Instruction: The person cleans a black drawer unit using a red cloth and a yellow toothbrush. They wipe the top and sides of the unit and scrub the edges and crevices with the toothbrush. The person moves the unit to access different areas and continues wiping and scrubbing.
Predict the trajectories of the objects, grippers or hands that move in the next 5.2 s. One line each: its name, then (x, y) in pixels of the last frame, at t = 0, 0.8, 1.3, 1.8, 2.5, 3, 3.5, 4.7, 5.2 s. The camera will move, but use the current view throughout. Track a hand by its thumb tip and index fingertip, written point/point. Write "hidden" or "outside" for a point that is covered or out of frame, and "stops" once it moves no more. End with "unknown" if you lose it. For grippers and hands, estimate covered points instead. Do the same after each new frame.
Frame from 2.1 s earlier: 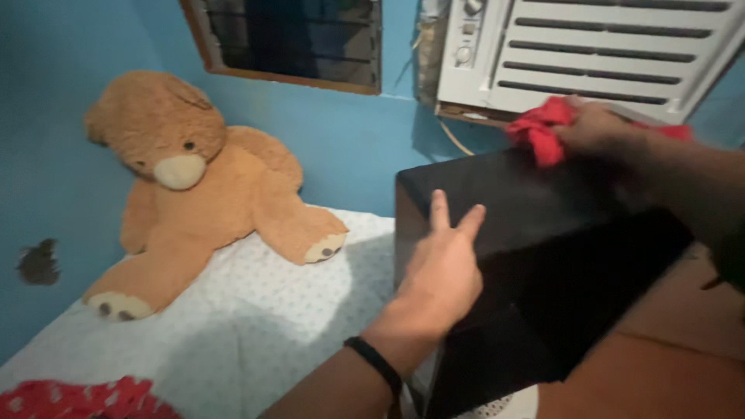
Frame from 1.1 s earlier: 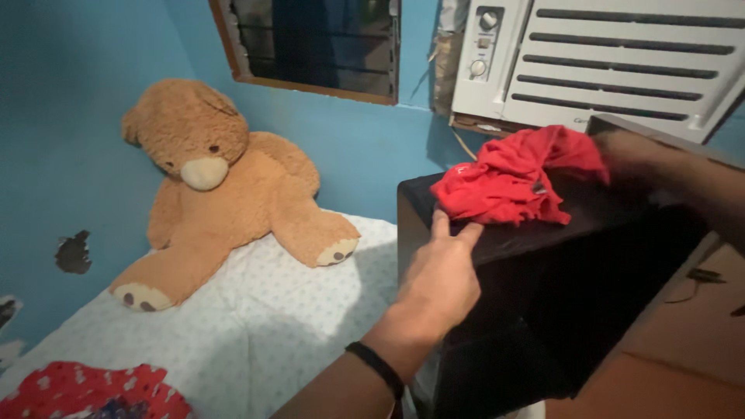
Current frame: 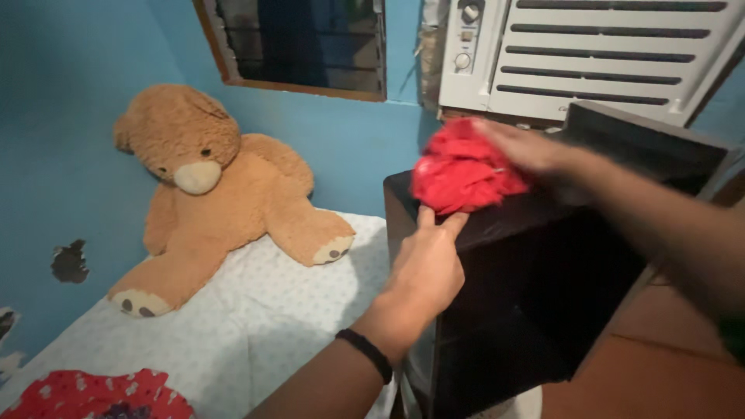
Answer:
red cloth: (466, 169) (517, 166) (698, 118) (574, 115) (587, 163) (575, 162) (578, 160) (381, 149) (557, 148)
black plastic drawer: (524, 268) (552, 268) (541, 265) (539, 250) (545, 265) (533, 270) (529, 268) (524, 248) (547, 268)
left hand: (442, 254)/(467, 209) (478, 239)/(478, 202) (535, 236)/(537, 179) (522, 237)/(535, 186) (527, 240)/(538, 191) (525, 240)/(536, 194) (526, 239)/(533, 198) (438, 181)/(406, 171) (445, 181)/(417, 157)
right hand: (488, 130)/(479, 137) (523, 188)/(542, 146) (689, 132)/(710, 82) (578, 133)/(581, 100) (607, 190)/(612, 141) (596, 187)/(607, 141) (598, 188)/(606, 145) (406, 160)/(407, 123) (563, 169)/(580, 138)

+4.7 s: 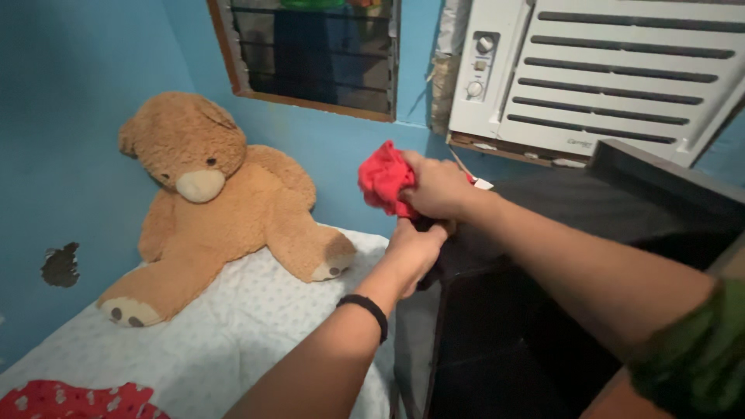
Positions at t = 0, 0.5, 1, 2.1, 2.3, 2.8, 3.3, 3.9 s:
red cloth: (390, 179) (570, 187) (680, 202) outside outside outside outside hidden
black plastic drawer: (541, 291) (565, 312) (549, 325) (547, 315) (539, 317) (567, 363) outside outside
left hand: (453, 218)/(417, 204) (460, 218)/(428, 190) (459, 219)/(455, 199) (589, 272)/(576, 225) (576, 260)/(604, 238) (597, 226)/(607, 221) outside outside
right hand: (416, 192)/(417, 154) (578, 208)/(594, 177) (674, 241)/(700, 195) outside outside outside outside unknown

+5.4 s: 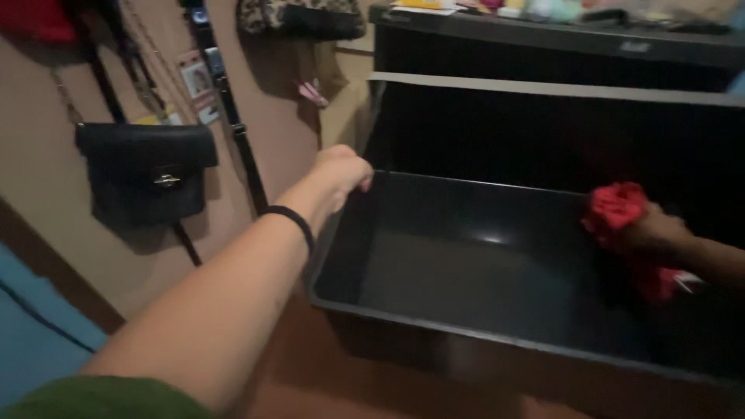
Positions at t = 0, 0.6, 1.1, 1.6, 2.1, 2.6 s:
red cloth: (623, 223) (393, 282) (433, 240) (403, 179) (406, 183) (391, 214)
black plastic drawer: (530, 239) (521, 232) (511, 224) (481, 214) (487, 216) (488, 222)
right hand: (594, 234)/(599, 214) (420, 300)/(401, 292) (451, 257)/(443, 247) (410, 202)/(413, 190) (409, 212)/(415, 189) (400, 230)/(395, 207)

